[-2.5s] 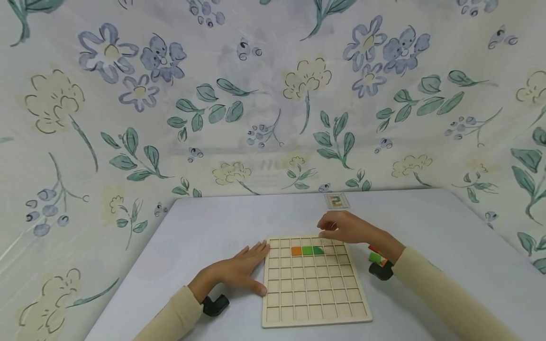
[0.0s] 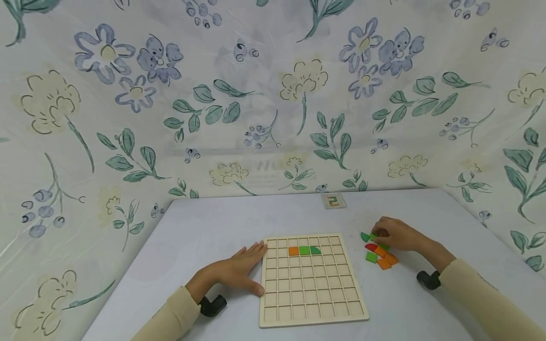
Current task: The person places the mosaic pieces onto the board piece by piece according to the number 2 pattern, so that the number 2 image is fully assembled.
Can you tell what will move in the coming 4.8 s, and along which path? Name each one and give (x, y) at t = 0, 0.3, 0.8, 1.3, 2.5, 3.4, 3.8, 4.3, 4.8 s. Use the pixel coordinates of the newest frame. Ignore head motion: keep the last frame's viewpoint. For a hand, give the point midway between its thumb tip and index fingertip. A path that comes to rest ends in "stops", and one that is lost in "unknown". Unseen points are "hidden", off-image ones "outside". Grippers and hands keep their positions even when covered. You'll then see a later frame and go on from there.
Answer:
light green square tile: (375, 238) (375, 238) (375, 236) (375, 236) (362, 239) (342, 242) (333, 244) (322, 249) (317, 257)
right hand: (357, 238) (357, 238) (358, 237) (357, 237) (345, 239) (326, 242) (318, 245) (307, 251) (302, 257)

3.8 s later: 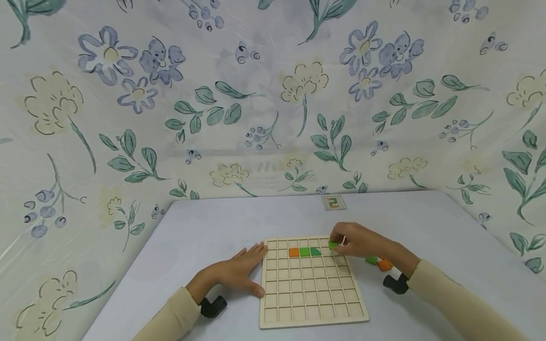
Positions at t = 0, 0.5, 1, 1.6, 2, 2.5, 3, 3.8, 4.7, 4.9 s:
light green square tile: (334, 245) (322, 251) (317, 258) stops
right hand: (319, 246) (308, 252) (302, 258) (302, 261) (303, 262) (303, 262) (307, 251) (346, 232) (347, 239) (347, 239)

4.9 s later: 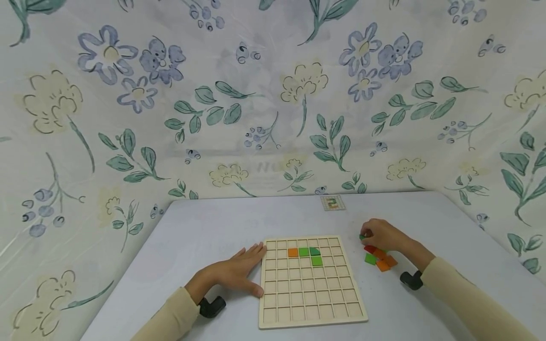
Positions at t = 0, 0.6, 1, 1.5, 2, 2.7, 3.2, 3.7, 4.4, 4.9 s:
dark green quarter-circle tile: (363, 237) (363, 236) (362, 237) (358, 242) (344, 250) (325, 258) (316, 268) (317, 270) stops
right hand: (346, 239) (344, 240) (344, 242) (341, 244) (328, 251) (310, 257) (301, 266) (301, 269) stops

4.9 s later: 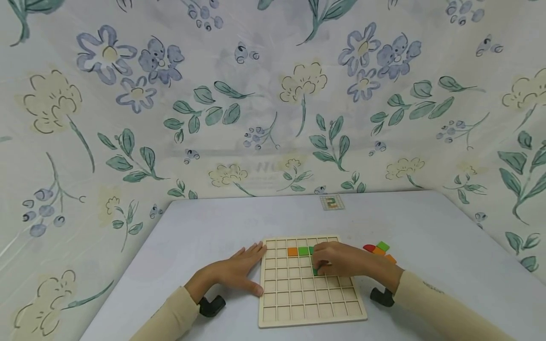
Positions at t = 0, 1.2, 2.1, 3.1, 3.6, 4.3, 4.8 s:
light green square tile: (383, 246) (383, 246) (383, 246) (385, 246) (383, 245) (364, 245) (346, 246)
right hand: (303, 270) (355, 235) (366, 248) (368, 248) (366, 246) (347, 245) (329, 247)

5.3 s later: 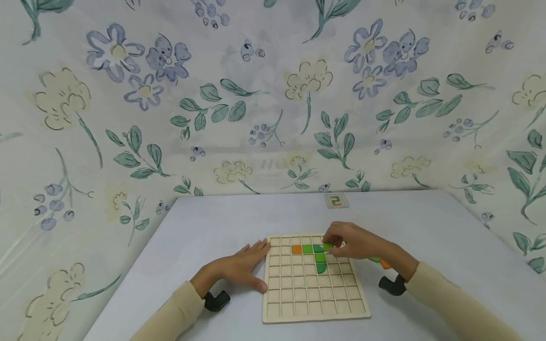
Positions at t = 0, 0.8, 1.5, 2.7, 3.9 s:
light green square tile: (328, 246) (313, 255) (309, 268) stops
right hand: (312, 248) (297, 256) (294, 267) (295, 267) (358, 243)

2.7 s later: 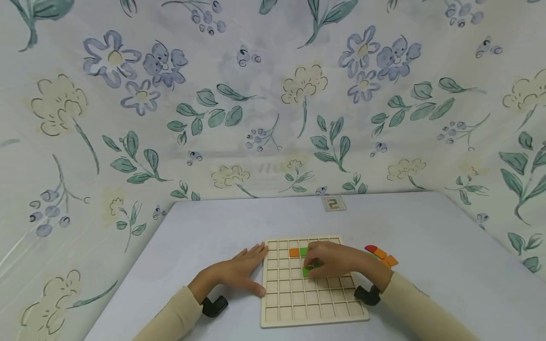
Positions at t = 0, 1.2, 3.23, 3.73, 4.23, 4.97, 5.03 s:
red quarter-circle tile: (371, 248) (371, 248) (359, 243) (349, 245) (330, 246) (314, 253) (311, 254)
right hand: (293, 270) (355, 245) (343, 246) (334, 248) (316, 250) (299, 256) (297, 257)

